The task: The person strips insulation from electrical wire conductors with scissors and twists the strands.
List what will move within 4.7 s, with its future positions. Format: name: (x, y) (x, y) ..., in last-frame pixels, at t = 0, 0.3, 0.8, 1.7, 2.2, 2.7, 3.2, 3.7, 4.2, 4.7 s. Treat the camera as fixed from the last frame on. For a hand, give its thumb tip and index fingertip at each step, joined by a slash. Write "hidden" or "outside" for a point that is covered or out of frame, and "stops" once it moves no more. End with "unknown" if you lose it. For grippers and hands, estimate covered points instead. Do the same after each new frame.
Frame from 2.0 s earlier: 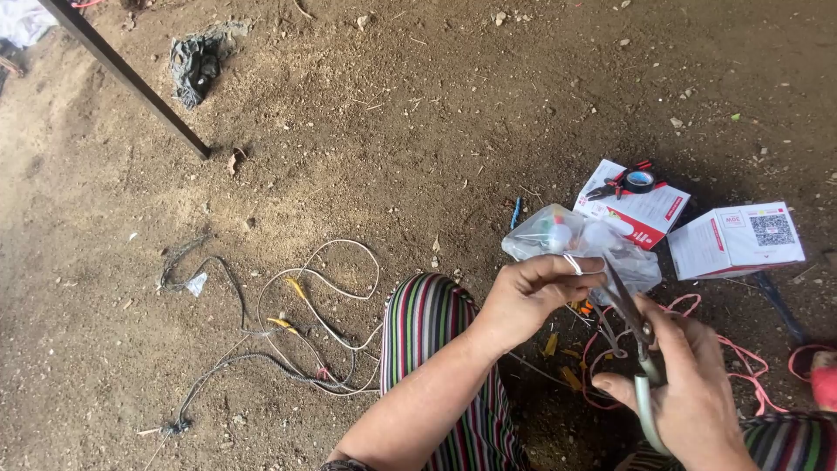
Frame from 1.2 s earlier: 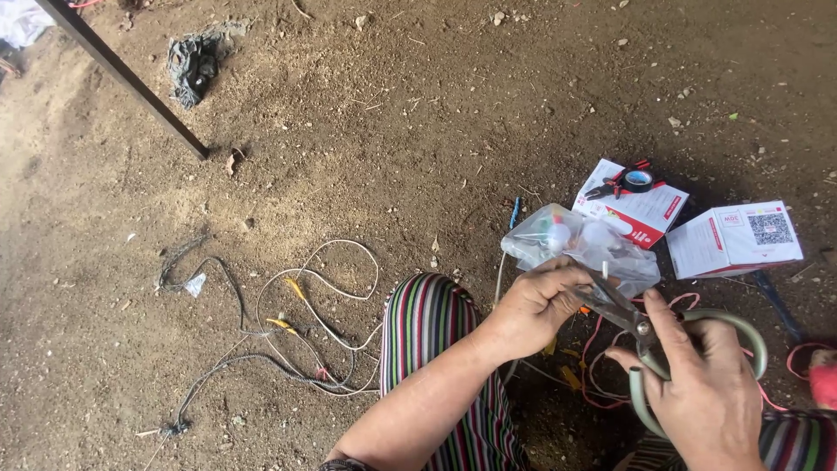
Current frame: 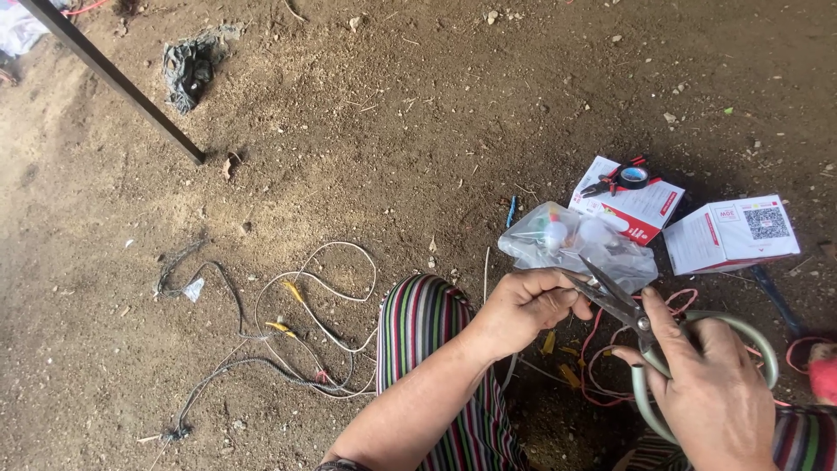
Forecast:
large scissors with pale green handles: (647, 327) (647, 329) (640, 317) (681, 320) (654, 320) (687, 307) (679, 311) (680, 312) (677, 315) (693, 313)
white two-core electrical wire: (575, 284) (576, 286) (569, 267) (591, 280) (596, 288) (611, 309) (622, 330) (626, 335) (618, 328) (625, 331)
left hand: (569, 299)/(588, 288) (570, 299)/(584, 303) (561, 289)/(578, 285) (577, 293)/(594, 283) (587, 304)/(603, 286) (598, 318)/(614, 320) (611, 335)/(622, 342) (613, 339)/(618, 342) (600, 324)/(617, 323) (611, 339)/(620, 326)
right hand: (624, 362)/(654, 295) (616, 361)/(656, 296) (645, 329)/(652, 282) (654, 334)/(662, 276) (636, 351)/(641, 290) (661, 339)/(671, 277) (644, 340)/(680, 276) (637, 343)/(680, 271) (635, 344)/(676, 273) (648, 345)/(690, 271)

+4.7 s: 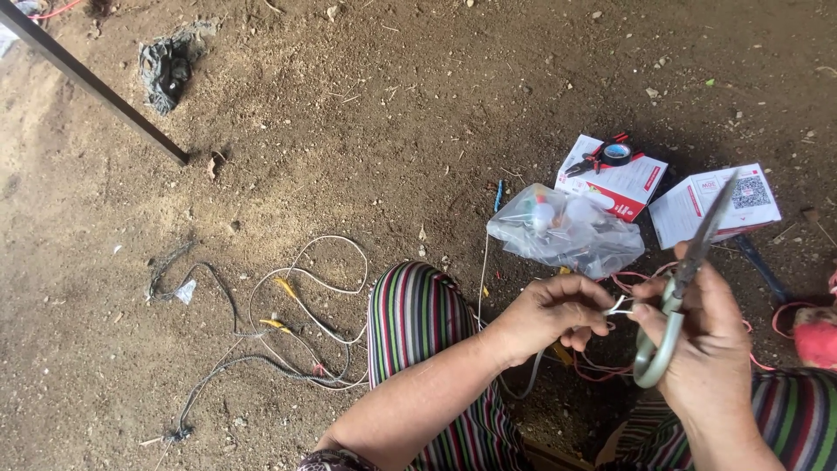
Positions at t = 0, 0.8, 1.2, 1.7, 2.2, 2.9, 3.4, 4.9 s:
large scissors with pale green handles: (677, 288) (618, 342) (631, 346) (631, 345) (686, 348) (608, 352) (706, 324) (673, 328)
white two-core electrical wire: (612, 310) (562, 249) (565, 249) (566, 252) (586, 264) (566, 254) (610, 301) (568, 238)
left hand: (599, 318)/(607, 305) (549, 259)/(554, 261) (550, 264)/(555, 264) (555, 268)/(557, 263) (569, 278)/(570, 270) (551, 273)/(549, 265) (591, 311)/(594, 306) (597, 294)/(613, 283)
right hand: (634, 322)/(673, 246) (658, 383)/(608, 329) (647, 372)/(614, 325) (633, 373)/(617, 323) (630, 362)/(653, 307) (613, 368)/(605, 317) (652, 334)/(693, 277) (616, 356)/(629, 290)

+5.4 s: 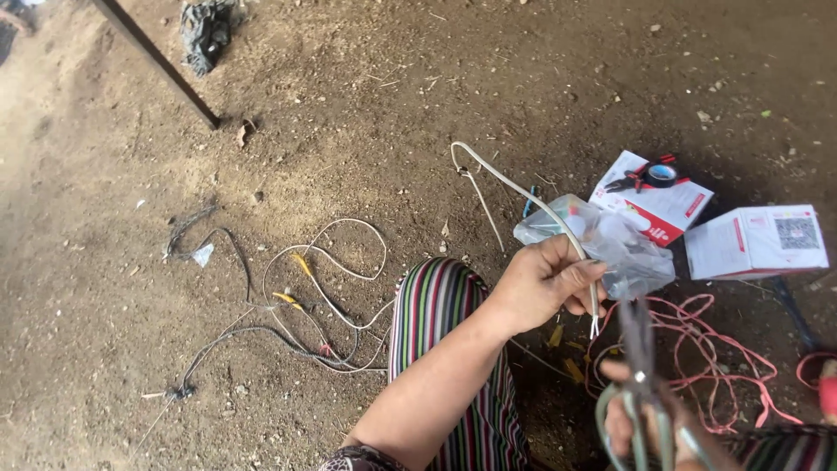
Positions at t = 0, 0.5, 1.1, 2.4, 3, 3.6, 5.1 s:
large scissors with pale green handles: (643, 390) (621, 400) (618, 399) (609, 392) (613, 395) (602, 387) (614, 393)
white two-core electrical wire: (556, 220) (535, 206) (539, 204) (542, 201) (556, 192) (537, 209) (565, 196)
left hand: (598, 272)/(592, 278) (569, 257)/(569, 263) (573, 258)/(573, 265) (584, 272)/(576, 273) (590, 282)/(581, 279) (567, 251)/(566, 262) (585, 272)/(589, 276)
right hand: (673, 463)/(606, 368) (633, 399)/(592, 400) (624, 412)/(591, 396) (611, 422)/(593, 382) (612, 425)/(600, 394) (603, 401)/(590, 368) (613, 416)/(592, 390)

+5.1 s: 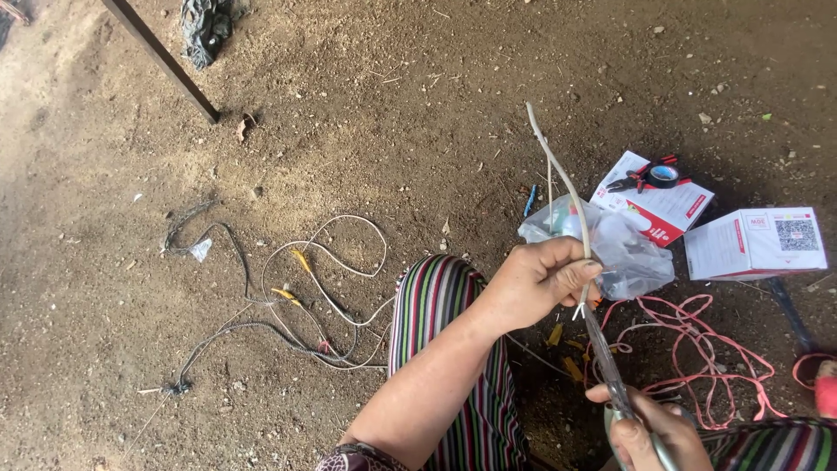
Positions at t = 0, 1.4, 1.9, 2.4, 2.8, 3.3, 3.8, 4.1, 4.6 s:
large scissors with pale green handles: (617, 395) (669, 349) (658, 332) (663, 344) (668, 346) (688, 341) (729, 348) (741, 348) (723, 358)
white two-core electrical wire: (573, 196) (647, 194) (651, 253) (647, 255) (648, 259) (618, 300) (612, 291) (641, 310) (664, 335)
left hand: (592, 273)/(595, 277) (595, 293)/(600, 302) (587, 287)/(601, 293) (596, 288)/(600, 304) (597, 296)/(602, 306) (598, 302)/(602, 317) (597, 321)/(623, 310) (634, 324)/(648, 313) (647, 353)/(662, 331)
right hand: (617, 418)/(595, 392) (608, 413)/(677, 315) (614, 405)/(672, 298) (630, 390)/(670, 308) (644, 384)/(676, 316) (653, 400)/(698, 293) (679, 357)/(735, 285) (676, 355)/(753, 293) (671, 361)/(723, 302)

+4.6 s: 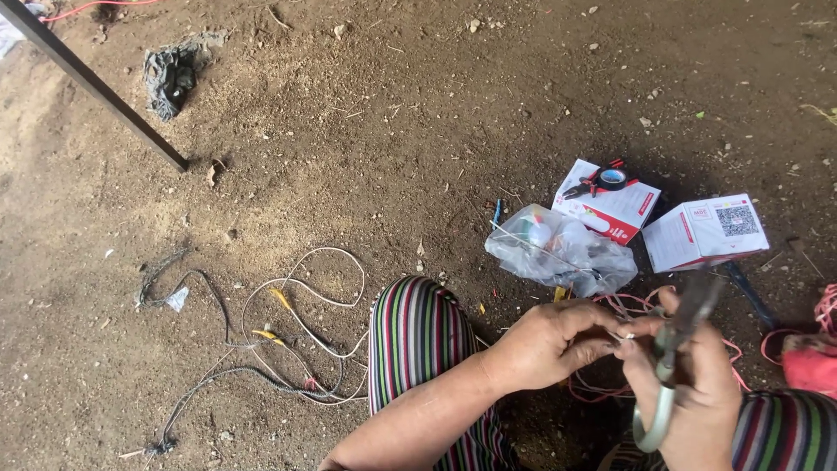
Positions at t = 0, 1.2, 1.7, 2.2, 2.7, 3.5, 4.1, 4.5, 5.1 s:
large scissors with pale green handles: (672, 351) (681, 331) (692, 328) (689, 332) (664, 338) (612, 339) (615, 349) (627, 359) (636, 347)
white two-core electrical wire: (619, 335) (616, 339) (618, 335) (614, 326) (600, 325) (562, 286) (571, 294) (584, 302) (579, 297)
left hand: (606, 354)/(616, 331) (599, 346)/(595, 339) (606, 341)/(601, 332) (605, 339)/(599, 332) (599, 359)/(588, 341) (576, 305)/(581, 309) (576, 310)/(585, 309) (580, 312)/(585, 310) (582, 309)/(579, 308)
right hand: (629, 359)/(665, 298) (637, 344)/(656, 301) (645, 346)/(657, 292) (628, 349)/(655, 296) (614, 364)/(644, 292) (565, 402)/(624, 301) (574, 387)/(624, 305) (593, 383)/(622, 328) (596, 416)/(633, 310)

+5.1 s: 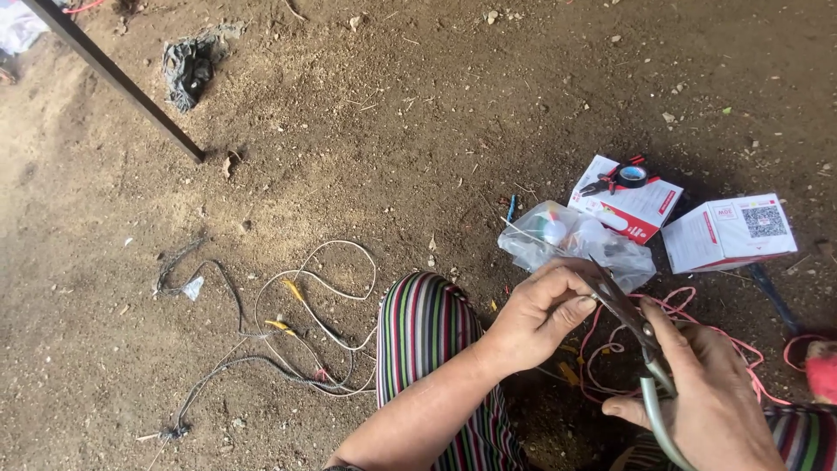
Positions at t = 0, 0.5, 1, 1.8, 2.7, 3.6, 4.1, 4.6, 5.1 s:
large scissors with pale green handles: (649, 345) (651, 353) (653, 354) (620, 344) (614, 347) stops
white two-core electrical wire: (590, 293) (586, 287) (587, 289) (572, 288) (560, 271) (559, 271) (555, 273) (564, 278) (571, 285)
left hand: (593, 305)/(590, 304) (596, 322)/(584, 316) (595, 321)/(582, 315) (585, 315)/(568, 289) (572, 281)/(579, 285) (545, 288)/(558, 263) (565, 279)/(564, 268) (571, 289)/(560, 284) (568, 288)/(560, 279)
right hand: (605, 414)/(646, 307) (620, 407)/(654, 313) (625, 392)/(657, 316) (579, 397)/(617, 297) (580, 386)/(615, 306) (586, 388)/(612, 312) (583, 389)/(609, 317) (591, 391)/(601, 328) (592, 393)/(607, 326)

